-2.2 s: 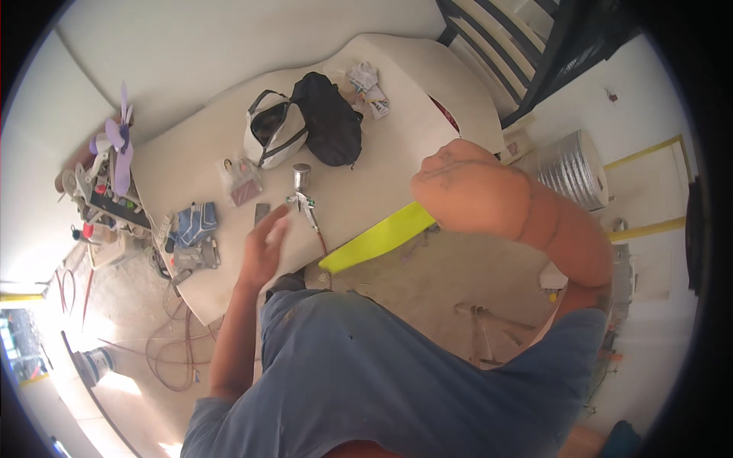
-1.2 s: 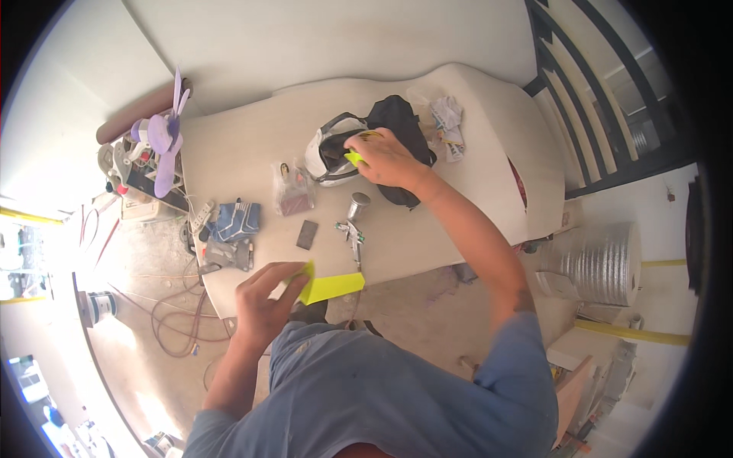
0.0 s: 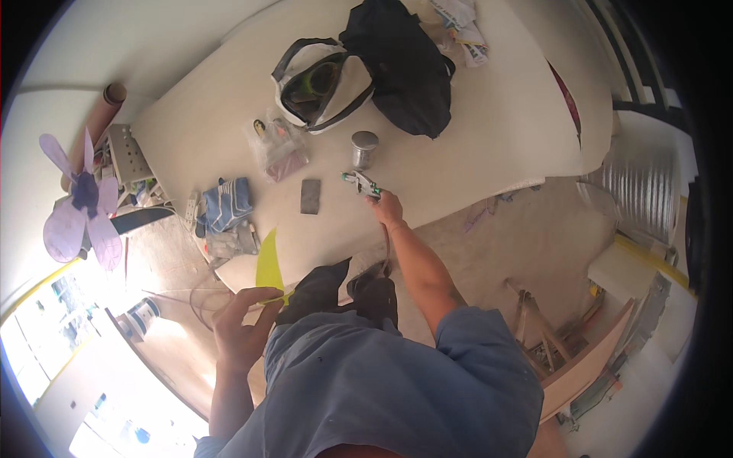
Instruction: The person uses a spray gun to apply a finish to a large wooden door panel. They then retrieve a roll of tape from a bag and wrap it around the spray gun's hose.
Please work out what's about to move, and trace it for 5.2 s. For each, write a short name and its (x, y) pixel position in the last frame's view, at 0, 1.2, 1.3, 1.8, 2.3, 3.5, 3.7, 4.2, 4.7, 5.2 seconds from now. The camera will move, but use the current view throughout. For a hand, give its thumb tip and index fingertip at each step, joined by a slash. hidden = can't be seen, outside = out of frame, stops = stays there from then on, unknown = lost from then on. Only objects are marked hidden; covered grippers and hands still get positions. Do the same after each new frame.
yellow tape strip: (269, 269) outside outside outside outside outside outside outside outside outside
metal spray gun: (364, 177) outside outside outside outside outside outside outside outside outside
red air hose: (387, 250) (457, 354) (461, 362) (474, 390) (485, 406) (395, 421) (407, 420) (386, 432) (390, 432) (408, 398)
left hand: (276, 303)/(271, 295) outside outside outside outside outside outside outside outside outside/(477, 441)
right hand: (363, 198)/(375, 196) outside/(530, 455) outside outside outside outside outside outside outside outside

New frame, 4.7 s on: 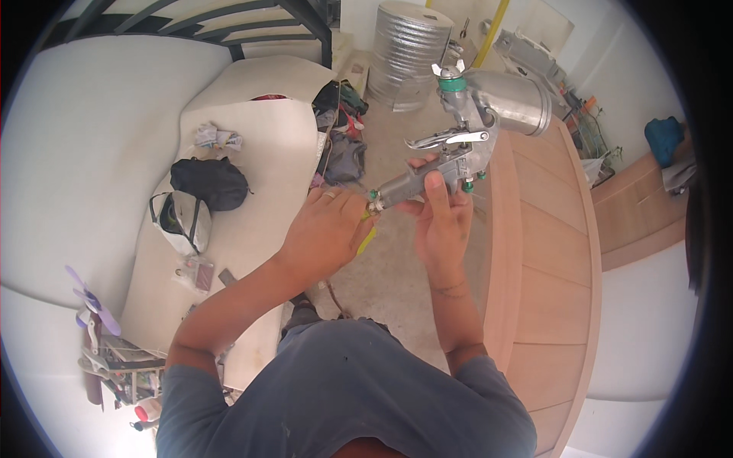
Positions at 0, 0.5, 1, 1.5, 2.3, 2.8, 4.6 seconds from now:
yellow tape strip: (366, 238) (343, 255) (355, 261) (360, 226) (351, 187) (382, 112) (381, 221)
metal spray gun: (464, 147) (450, 162) (451, 183) (455, 197) (461, 221) (455, 216) (454, 241)
red air hose: (336, 298) (316, 263) (313, 279) (316, 283) (328, 283) (312, 285) (315, 262)
left hand: (369, 224)/(360, 205) (305, 190)/(312, 185) (346, 288)/(345, 319) (329, 183)/(354, 206) (355, 177)/(346, 165) (377, 175)/(371, 156) (382, 224)/(373, 192)
right hand: (432, 175)/(428, 152) (429, 185)/(419, 170) (436, 207)/(425, 184) (447, 223)/(436, 200) (434, 243)/(434, 228) (421, 227)/(427, 215) (429, 240)/(430, 230)

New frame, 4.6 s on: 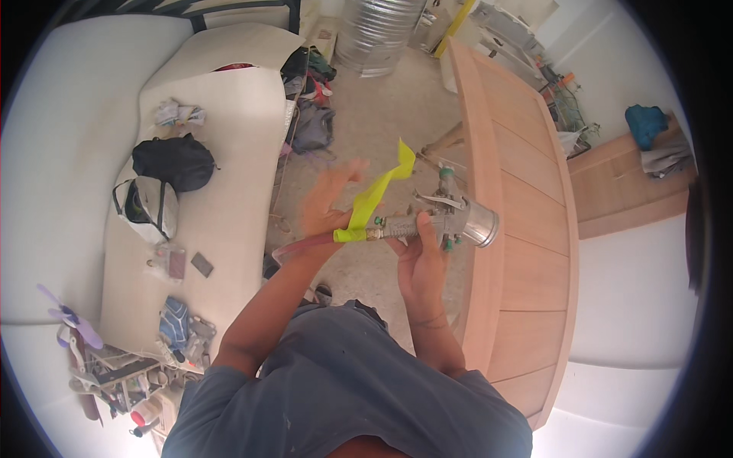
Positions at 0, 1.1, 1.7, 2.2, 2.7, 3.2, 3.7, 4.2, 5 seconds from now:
yellow tape strip: (371, 197) (357, 227) (403, 250) (374, 260) (371, 273) (368, 260) (351, 254) (350, 222) (355, 266)
metal spray gun: (449, 218) (450, 230) (451, 224) (455, 221) (469, 222) (462, 210) (436, 235) (447, 245) (445, 230)
red air hose: (300, 245) (308, 268) (314, 233) (307, 231) (314, 221) (309, 236) (295, 273) (298, 265) (307, 251)
left hand: (371, 200)/(362, 166) (351, 204)/(360, 216) (368, 277)/(375, 273) (344, 300)/(353, 294) (362, 245)/(370, 254) (361, 247)/(358, 251) (358, 241)/(357, 229) (353, 197)/(345, 177) (259, 221)/(270, 251)
right hand: (424, 217)/(423, 205) (418, 242)/(421, 228) (401, 237)/(409, 226) (423, 223)/(429, 212) (426, 223)/(440, 206) (432, 216)/(433, 202) (411, 244)/(410, 234) (418, 251)/(419, 240) (428, 232)/(425, 222)

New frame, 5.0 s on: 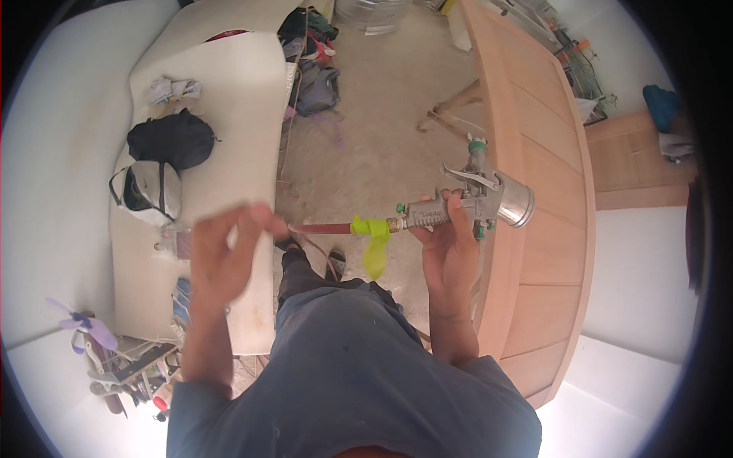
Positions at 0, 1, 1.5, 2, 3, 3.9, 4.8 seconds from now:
yellow tape strip: (374, 243) (356, 228) (338, 182) (377, 243) (365, 220) (369, 218) (343, 199)
metal spray gun: (475, 200) (460, 194) (464, 207) (477, 191) (469, 174) (468, 182) (459, 181)
red air hose: (318, 229) (299, 252) (301, 253) (316, 194) (305, 214) (323, 236) (318, 247)
left hand: (259, 203)/(277, 233) (356, 210)/(362, 215) (321, 143)/(336, 138) (353, 280)/(362, 261) (367, 224)/(369, 215) (348, 280)/(332, 248) (322, 165)/(339, 175)
right hand: (456, 202)/(452, 191) (424, 210)/(428, 194) (423, 220)/(429, 206) (436, 184)/(445, 174) (446, 172)/(441, 164) (445, 183)/(442, 179) (433, 192)/(430, 191)

